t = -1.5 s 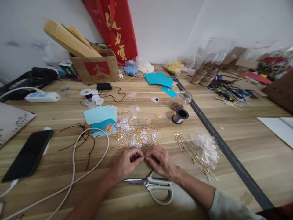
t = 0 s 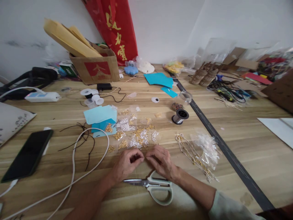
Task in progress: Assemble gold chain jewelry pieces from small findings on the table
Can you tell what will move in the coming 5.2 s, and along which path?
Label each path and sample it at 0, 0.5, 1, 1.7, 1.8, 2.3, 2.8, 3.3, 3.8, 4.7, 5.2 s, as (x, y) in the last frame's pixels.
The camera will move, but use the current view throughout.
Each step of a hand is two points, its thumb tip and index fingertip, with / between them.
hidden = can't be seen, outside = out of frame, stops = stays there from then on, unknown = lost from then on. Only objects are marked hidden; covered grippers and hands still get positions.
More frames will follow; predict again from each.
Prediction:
right hand: (148, 157)/(147, 160) (147, 158)/(146, 160) (147, 159)/(147, 161) (148, 160)/(147, 163) (148, 160)/(147, 163) (148, 159)/(148, 163) (148, 159)/(147, 163) (148, 159)/(147, 162) (146, 159)/(145, 161) (147, 158)/(145, 159) (146, 160)/(144, 155)

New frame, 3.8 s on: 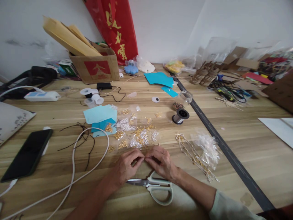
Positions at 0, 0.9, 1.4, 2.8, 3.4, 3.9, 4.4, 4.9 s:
right hand: (147, 159)/(146, 161) (147, 158)/(145, 159) (146, 160)/(144, 154) (147, 159)/(147, 160) (150, 156)/(150, 159) (148, 158)/(148, 161) (163, 140)/(159, 140) (166, 142)/(164, 145)

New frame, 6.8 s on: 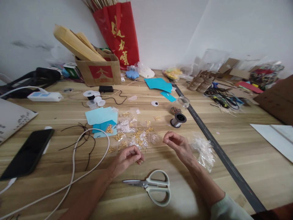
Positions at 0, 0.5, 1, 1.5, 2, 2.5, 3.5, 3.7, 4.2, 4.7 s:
thin clear thread with small gold and white beads: (141, 159) (141, 161) (139, 156) (139, 154) stops
left hand: (143, 156)/(140, 159) (144, 160)/(139, 162) (143, 156)/(137, 157) (142, 155)/(138, 157) (139, 151)/(137, 154) stops
right hand: (165, 140)/(166, 142) (164, 138)/(165, 141) (164, 143)/(162, 134) (141, 155)/(138, 156) (145, 154)/(143, 156) stops

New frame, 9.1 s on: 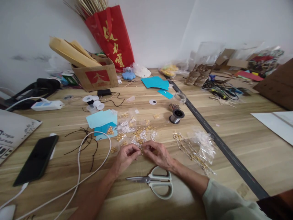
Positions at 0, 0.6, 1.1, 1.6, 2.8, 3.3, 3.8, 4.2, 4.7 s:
thin clear thread with small gold and white beads: (142, 153) (143, 155) (142, 154) (142, 153) (141, 147) stops
left hand: (143, 152)/(140, 154) (144, 155)/(141, 156) (142, 150)/(141, 156) (142, 150)/(141, 155) (136, 147)/(137, 147) stops
right hand: (144, 151)/(142, 148) (143, 152)/(141, 154) (144, 151)/(142, 153) (143, 150)/(143, 153) (148, 145)/(147, 147) stops

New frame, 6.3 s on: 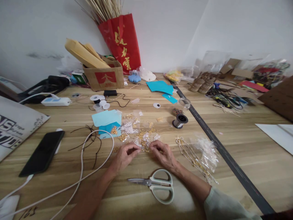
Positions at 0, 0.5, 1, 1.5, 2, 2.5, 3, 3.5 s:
thin clear thread with small gold and white beads: (145, 150) (145, 153) stops
left hand: (140, 150)/(141, 152) (141, 152)/(144, 152) (145, 155)/(145, 158) (143, 152)/(142, 156) (145, 154)/(144, 158) stops
right hand: (151, 148)/(150, 150) (149, 152)/(147, 153) (147, 154)/(145, 155) (151, 149)/(148, 150) (146, 157)/(146, 155) (146, 156)/(146, 158) stops

